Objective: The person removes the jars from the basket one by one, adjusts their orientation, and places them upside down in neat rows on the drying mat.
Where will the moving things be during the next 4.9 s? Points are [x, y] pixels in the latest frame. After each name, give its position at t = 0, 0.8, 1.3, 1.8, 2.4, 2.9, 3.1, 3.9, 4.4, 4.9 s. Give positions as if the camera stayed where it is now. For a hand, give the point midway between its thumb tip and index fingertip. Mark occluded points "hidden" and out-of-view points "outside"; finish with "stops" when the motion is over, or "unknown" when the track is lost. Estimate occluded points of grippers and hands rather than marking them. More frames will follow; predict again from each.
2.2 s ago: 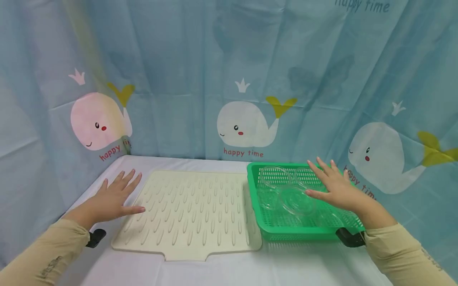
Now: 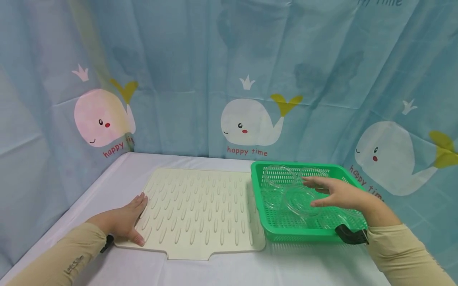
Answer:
clear plastic jar: [301, 206] [301, 206] [290, 205] [284, 207] [284, 206] [283, 205] [282, 204] [282, 203] [282, 193] [272, 184]
left hand: [138, 222] [138, 222] [138, 222] [138, 223] [138, 223] [138, 223] [138, 223] [138, 221] [145, 201] [174, 182]
right hand: [303, 192] [300, 200] [292, 198] [286, 201] [285, 202] [284, 197] [283, 196] [281, 197] [282, 185] [270, 177]

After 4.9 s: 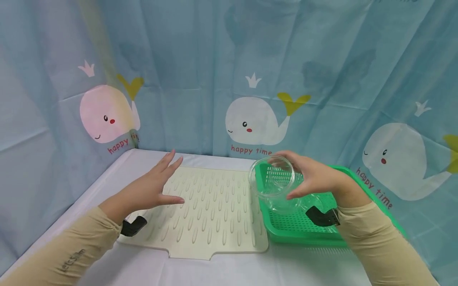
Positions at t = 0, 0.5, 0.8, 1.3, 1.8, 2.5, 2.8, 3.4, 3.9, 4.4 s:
clear plastic jar: [276, 185] [251, 186] [242, 188] [239, 189] [236, 185] [236, 161] [239, 161] stops
left hand: [177, 180] [217, 184] [229, 185] [234, 187] [229, 185] [205, 161] [206, 159] [207, 161] [205, 163] [186, 167]
right hand: [275, 177] [250, 183] [242, 185] [238, 189] [241, 181] [258, 163] [254, 166] [256, 157] [260, 155] [263, 154]

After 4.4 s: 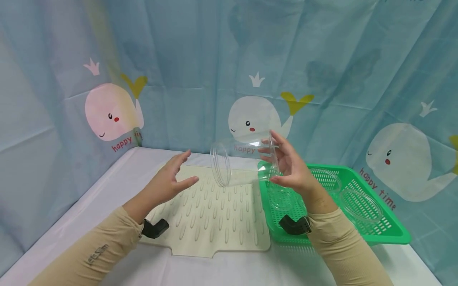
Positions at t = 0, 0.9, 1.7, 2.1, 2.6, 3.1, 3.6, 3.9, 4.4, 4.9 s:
clear plastic jar: [244, 160] [243, 161] [239, 158] [219, 150] [189, 151] [189, 169] [184, 174] [178, 176] stops
left hand: [189, 165] [156, 206] [148, 219] unknown
right hand: [266, 153] [262, 154] [256, 150] [230, 145] [196, 144] [193, 160] [184, 163] [177, 164] [179, 161] [197, 138]

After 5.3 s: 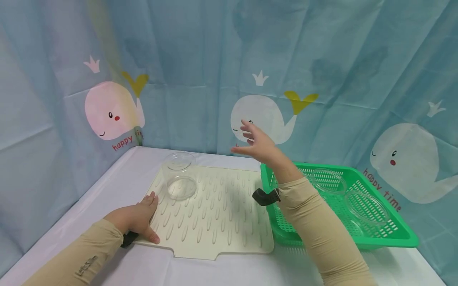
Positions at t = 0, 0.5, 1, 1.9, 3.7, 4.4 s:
right hand: [231, 134] [267, 150] [284, 168] [290, 178] [286, 173] [280, 173]

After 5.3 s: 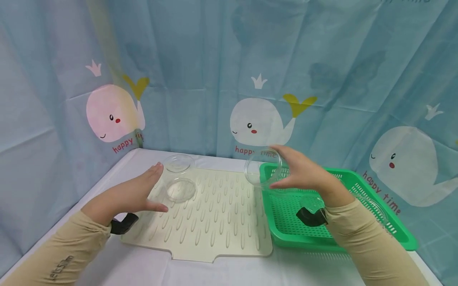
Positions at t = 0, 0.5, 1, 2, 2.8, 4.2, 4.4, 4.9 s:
clear plastic jar: [267, 174] [245, 174] [230, 178] [232, 174] [236, 166] [238, 164] stops
left hand: [159, 188] [195, 180] [222, 176] [215, 171] [206, 162] [166, 160] [159, 168] [157, 191]
right hand: [263, 167] [242, 169] [227, 179] [243, 163] [254, 162] stops

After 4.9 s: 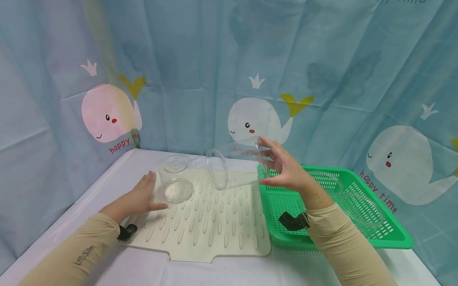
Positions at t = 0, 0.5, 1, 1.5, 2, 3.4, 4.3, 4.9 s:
clear plastic jar: [238, 164] [238, 164] [234, 156] [224, 153] [217, 159] [214, 172] stops
left hand: [154, 192] [154, 213] [153, 214] unknown
right hand: [255, 160] [255, 160] [246, 151] [230, 148] [220, 151] [216, 158] [234, 149] [273, 158]

